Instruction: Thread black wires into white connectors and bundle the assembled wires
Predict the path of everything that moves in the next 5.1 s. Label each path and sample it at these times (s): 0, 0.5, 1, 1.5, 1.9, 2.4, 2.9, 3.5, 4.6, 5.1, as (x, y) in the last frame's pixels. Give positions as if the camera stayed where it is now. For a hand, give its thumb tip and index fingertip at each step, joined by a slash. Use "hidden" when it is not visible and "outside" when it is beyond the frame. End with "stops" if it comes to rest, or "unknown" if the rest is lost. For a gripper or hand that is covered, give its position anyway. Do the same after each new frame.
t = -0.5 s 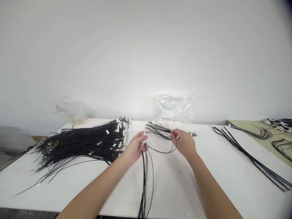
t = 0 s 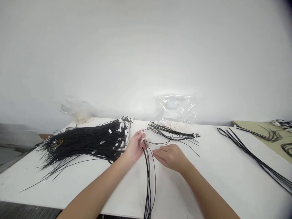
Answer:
black wire harness with white connectors: (146, 152) (147, 152) (148, 152) (149, 152) (150, 152) (149, 153) (151, 155) stops
left hand: (144, 131)/(143, 132) (145, 132)/(145, 133) (146, 133)/(146, 133) (146, 133)/(147, 132) (147, 134)/(147, 134) (148, 136)/(148, 136) (150, 135)/(152, 137) (151, 135)/(152, 137) (153, 138)/(153, 139) (153, 138)/(154, 139)
right hand: (158, 153)/(157, 156) (154, 156)/(151, 155) (156, 152)/(151, 155) (157, 150)/(153, 148) (174, 130)/(170, 132) (198, 124)/(195, 120) (165, 137)/(165, 139) (165, 137)/(164, 139) (166, 139)/(164, 141) (167, 141)/(165, 145)

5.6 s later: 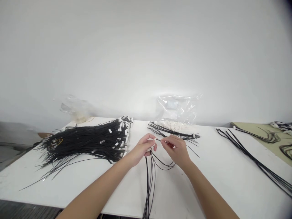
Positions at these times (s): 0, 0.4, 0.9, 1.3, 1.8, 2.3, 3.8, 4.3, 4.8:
left hand: (155, 141)/(156, 140) (155, 141)/(156, 141) (149, 134)/(150, 136) (149, 134)/(149, 135) (149, 134)/(149, 136) (150, 135)/(150, 137) (153, 137)/(155, 136) (156, 142)/(156, 140) (156, 142)/(157, 141)
right hand: (164, 142)/(162, 144) (163, 143)/(161, 144) (158, 156)/(153, 158) (159, 152)/(157, 154) (186, 128)/(186, 128) (200, 125)/(199, 121) (164, 143)/(163, 148) stops

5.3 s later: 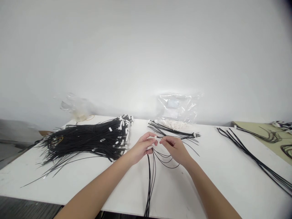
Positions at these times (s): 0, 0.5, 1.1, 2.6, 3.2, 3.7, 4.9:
left hand: (156, 139)/(156, 138) (149, 133)/(150, 132) (150, 134)/(151, 132) (150, 134)/(151, 133) (150, 133)/(151, 133) (149, 134)/(150, 134) (151, 135)/(152, 135)
right hand: (163, 141)/(163, 148) (157, 150)/(156, 150) (155, 155)/(155, 157) (173, 134)/(172, 133) (196, 128)/(193, 126) (188, 126)/(186, 122) (167, 138)/(165, 139)

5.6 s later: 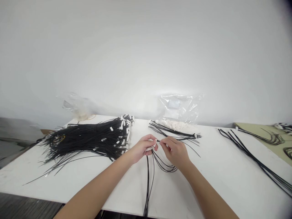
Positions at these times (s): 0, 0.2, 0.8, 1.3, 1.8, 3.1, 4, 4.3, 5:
left hand: (157, 141)/(156, 142) (157, 140)/(156, 142) (150, 132)/(150, 134) (151, 133)/(151, 135) (150, 133)/(150, 136) (152, 134)/(153, 134) (152, 135)/(153, 135) (153, 135)/(154, 136) (153, 137)/(154, 137)
right hand: (164, 144)/(162, 145) (163, 143)/(161, 143) (158, 150)/(155, 152) (169, 138)/(168, 138) (205, 125)/(199, 124) (168, 140)/(166, 140) (170, 141)/(166, 138) (169, 140)/(168, 141) (168, 141)/(169, 146)

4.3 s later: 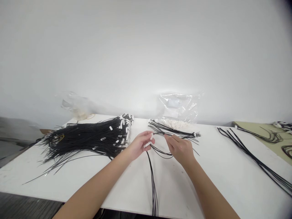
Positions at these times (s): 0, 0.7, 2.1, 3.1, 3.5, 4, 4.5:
left hand: (152, 134)/(154, 134) (153, 136)/(154, 136) (154, 136)/(152, 141) (153, 138)/(157, 138) (154, 138)/(157, 139) (155, 139)/(158, 141) (148, 132)/(151, 133)
right hand: (168, 139)/(167, 140) (167, 140)/(169, 145) (167, 140)/(166, 143) (163, 141)/(162, 141) (162, 142)/(161, 142) stops

